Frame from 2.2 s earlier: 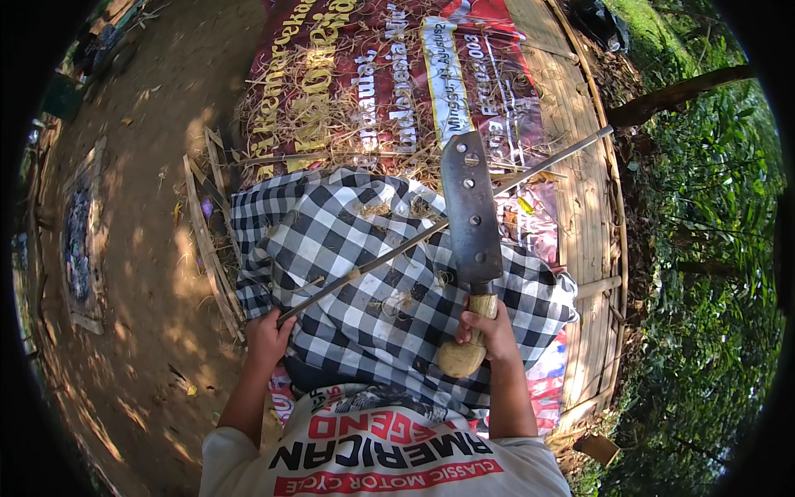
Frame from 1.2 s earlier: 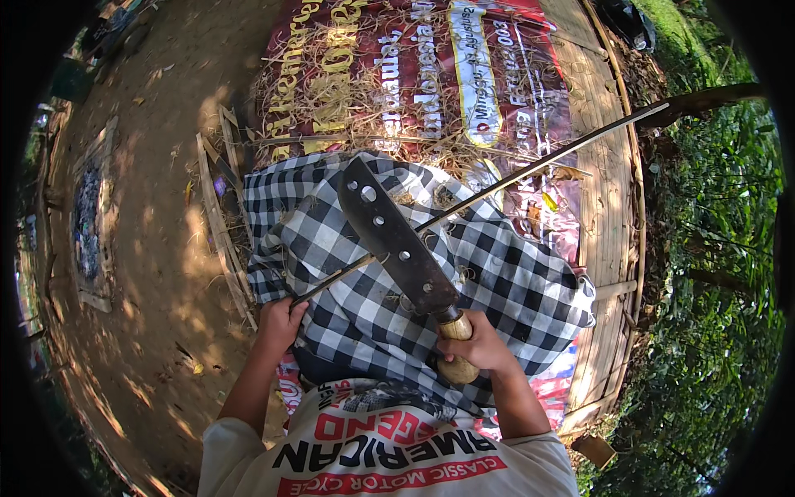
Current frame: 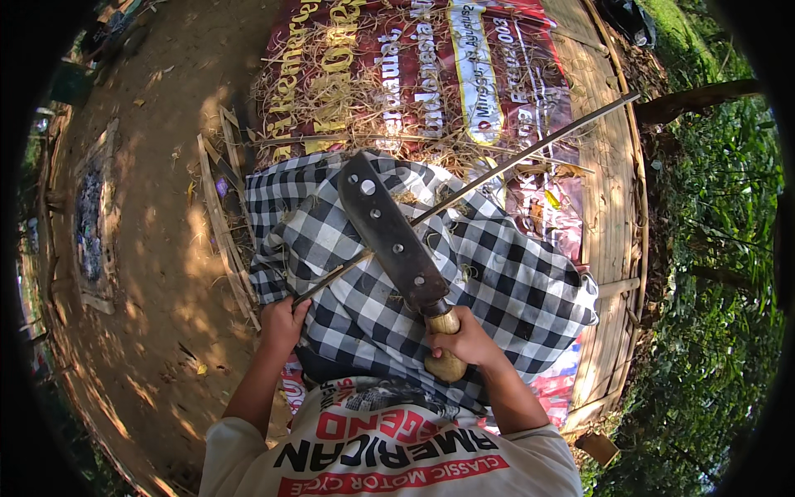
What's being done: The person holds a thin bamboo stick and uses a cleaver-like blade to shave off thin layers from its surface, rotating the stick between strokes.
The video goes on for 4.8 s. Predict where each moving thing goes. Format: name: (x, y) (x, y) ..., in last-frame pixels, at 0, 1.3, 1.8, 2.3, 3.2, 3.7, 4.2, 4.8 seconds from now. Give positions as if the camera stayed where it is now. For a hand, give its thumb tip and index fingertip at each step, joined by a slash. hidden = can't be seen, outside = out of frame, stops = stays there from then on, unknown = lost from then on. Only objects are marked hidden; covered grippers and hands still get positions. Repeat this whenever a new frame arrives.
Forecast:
cleaver with perforated blade and wooden handle: (405, 258) (465, 226) (459, 226) (467, 223) (423, 248) (406, 261) (493, 232) (476, 192)
long thin bamboo stick: (451, 200) (465, 209) (460, 199) (461, 189) (451, 186) (446, 178) (434, 169) (443, 253)
left hand: (308, 299)/(297, 308) (307, 294)/(290, 309) (306, 292)/(290, 309) (304, 292)/(290, 308) (306, 290)/(291, 306) (303, 289)/(290, 305) (295, 290)/(282, 303) (304, 293)/(279, 283)
right hand: (431, 342)/(432, 332) (448, 314)/(451, 304) (447, 314)/(450, 308) (452, 313)/(455, 308) (444, 331)/(445, 322) (420, 346)/(420, 339) (478, 319)/(478, 306) (445, 253)/(453, 246)

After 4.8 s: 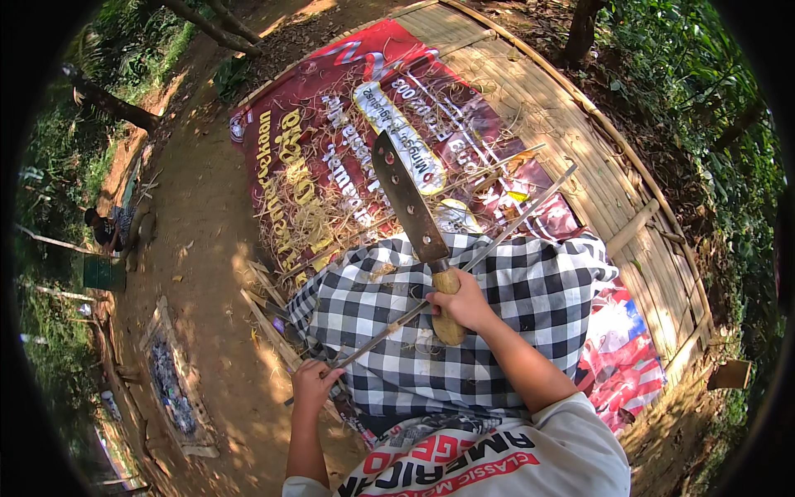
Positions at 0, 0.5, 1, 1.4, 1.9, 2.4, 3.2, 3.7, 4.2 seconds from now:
cleaver with perforated blade and wooden handle: (426, 239) (449, 237) (442, 249) (433, 255) (473, 228) (497, 231) (450, 242) (444, 254) (452, 251)
long thin bamboo stick: (432, 298) (415, 314) (424, 310) (424, 309) (442, 288) (440, 255) (454, 277) (445, 287) (449, 285)
left hand: (343, 372)/(324, 372) (624, 492)/(622, 481) outside (485, 397)/(480, 404) (348, 396)/(340, 406) (351, 393)/(347, 405) (361, 388)/(348, 386) unknown
right hand: (428, 297)/(432, 288) (454, 294)/(448, 276) (443, 302)/(437, 287) (435, 309)/(426, 292) (468, 295)/(465, 278) (499, 289)/(507, 292) (446, 311)/(449, 298) (436, 307)/(438, 294) (436, 307)/(438, 292)

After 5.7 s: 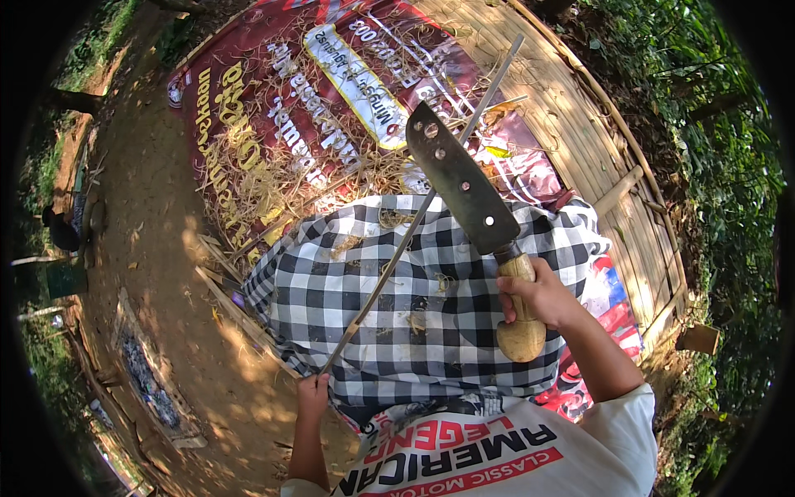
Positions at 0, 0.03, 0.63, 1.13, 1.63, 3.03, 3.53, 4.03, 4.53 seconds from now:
cleaver with perforated blade and wooden handle: (484, 219) (477, 234) (490, 187) (460, 243) (422, 293) (437, 249) (422, 286) (391, 328) (393, 319)
long thin bamboo stick: (415, 224) (411, 230) (423, 215) (419, 228) (420, 221) (402, 220) (402, 224) (409, 217) (390, 212)
right hand: (498, 287)/(502, 291) (495, 296)/(499, 299) (504, 259)/(510, 271) (480, 303)/(486, 311) (460, 342)/(468, 351) (473, 292)/(464, 320) (459, 312)/(457, 339) (442, 352)/(450, 372) (442, 347)/(447, 367)

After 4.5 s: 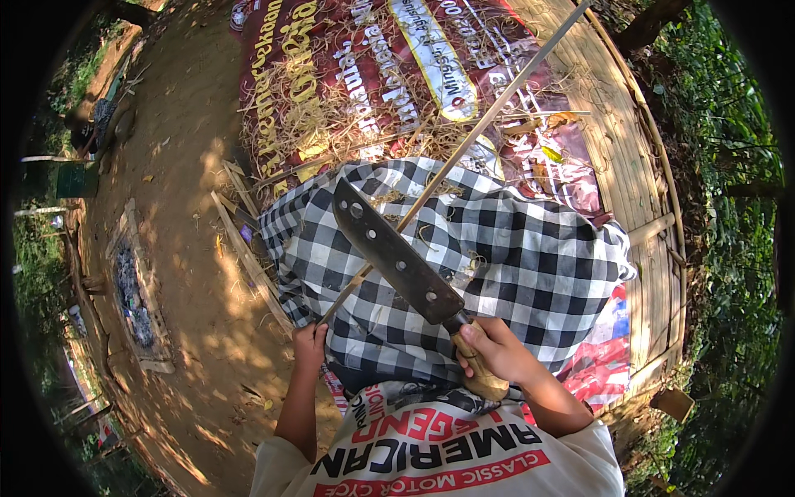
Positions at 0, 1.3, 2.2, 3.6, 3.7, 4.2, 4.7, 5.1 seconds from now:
cleaver with perforated blade and wooden handle: (419, 286) (408, 293) (481, 190) (600, 137) (582, 146) (614, 133) (493, 157) (468, 175)
long thin bamboo stick: (435, 183) (450, 163) (436, 185) (462, 141) (441, 151) (429, 161) (431, 202) (424, 225)
left hand: (325, 323)/(320, 336) (327, 323)/(322, 333) (327, 325)/(320, 336) (327, 328)/(323, 333) (324, 327)/(321, 335) (320, 332)/(318, 342) (309, 352)/(304, 366) (290, 346)/(286, 353)
right hand: (462, 327)/(459, 349) (447, 339)/(471, 311) (505, 239)/(535, 222) (605, 170)/(625, 182) (591, 178)/(610, 185) (614, 171)/(613, 191) (481, 207)/(493, 209) (437, 233)/(450, 224)

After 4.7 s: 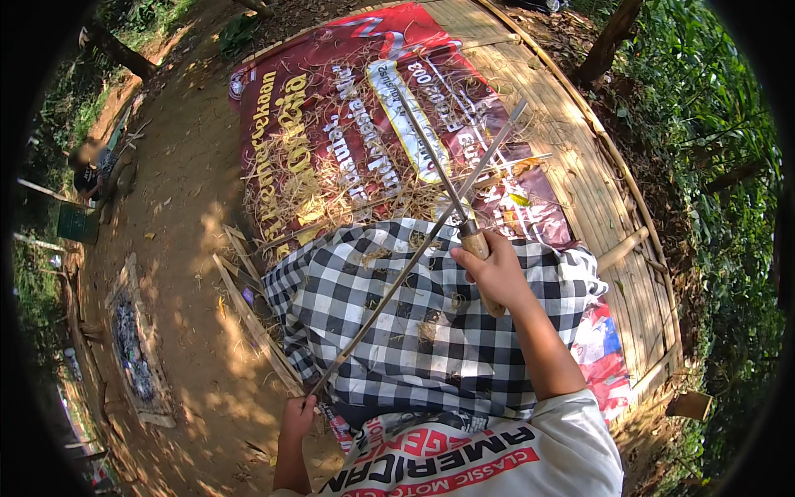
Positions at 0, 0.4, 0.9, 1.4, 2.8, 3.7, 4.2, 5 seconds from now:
cleaver with perforated blade and wooden handle: (458, 209) (440, 227) (444, 237) (428, 251) (400, 281) (411, 240) (496, 183) (376, 279)
long thin bamboo stick: (417, 256) (410, 274) (415, 281) (379, 278) (346, 303) (346, 298) (343, 287) (341, 303)
left hand: (314, 396)/(310, 411) (297, 390)/(292, 398) (385, 334)/(374, 306) (355, 319)/(350, 325) (333, 342)/(331, 347) (332, 342)/(330, 346) (330, 336)/(330, 342) (333, 335)/(331, 341)
right hand: (452, 251)/(464, 252) (418, 276)/(429, 268) (420, 296)/(427, 281) (439, 315)/(455, 297) (433, 298)/(454, 274) (439, 260)/(460, 236) (506, 215)/(529, 214) (403, 299)/(424, 275)

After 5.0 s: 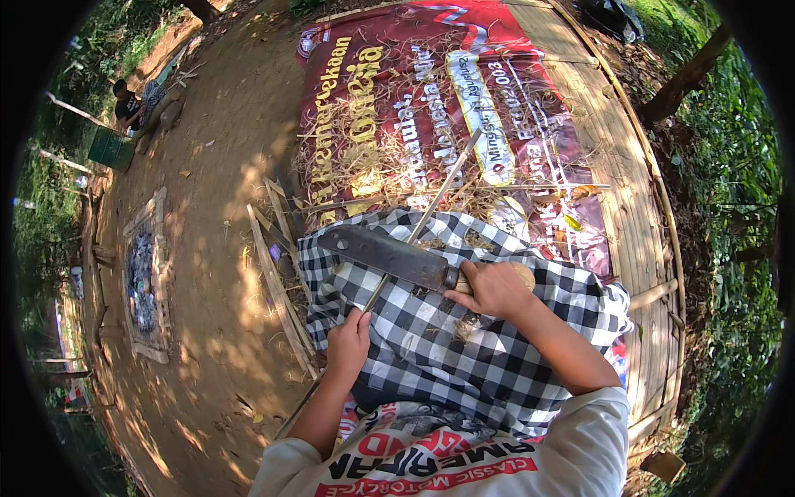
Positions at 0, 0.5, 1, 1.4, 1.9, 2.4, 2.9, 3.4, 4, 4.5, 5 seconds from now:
cleaver with perforated blade and wooden handle: (426, 268) (545, 193) (453, 248) (409, 267) (611, 198) (490, 228) (491, 249) (505, 238) (471, 261) (415, 306) (430, 303)
long thin bamboo stick: (383, 283) (385, 279) (381, 273) (385, 283) (391, 277) (448, 291) (471, 296) (459, 296) (474, 255) (442, 249) (442, 256)
left hand: (367, 314)/(363, 319) (370, 311)/(364, 318) (363, 309)/(359, 317) (370, 309)/(363, 317) (373, 306)/(367, 315) (435, 301)/(433, 297) (457, 311)/(457, 306) (343, 378)/(326, 354) (357, 359)/(350, 362) (363, 359)/(359, 362) (364, 357)/(359, 365)
right hand: (448, 293)/(472, 274) (553, 224)/(573, 226) (477, 288)/(503, 266) (437, 292)/(461, 272) (599, 227)/(610, 231) (499, 286)/(511, 265) (480, 310)/(493, 289) (482, 297)/(494, 282) (482, 311)/(504, 299) (442, 335)/(467, 313) (459, 327)/(483, 304)

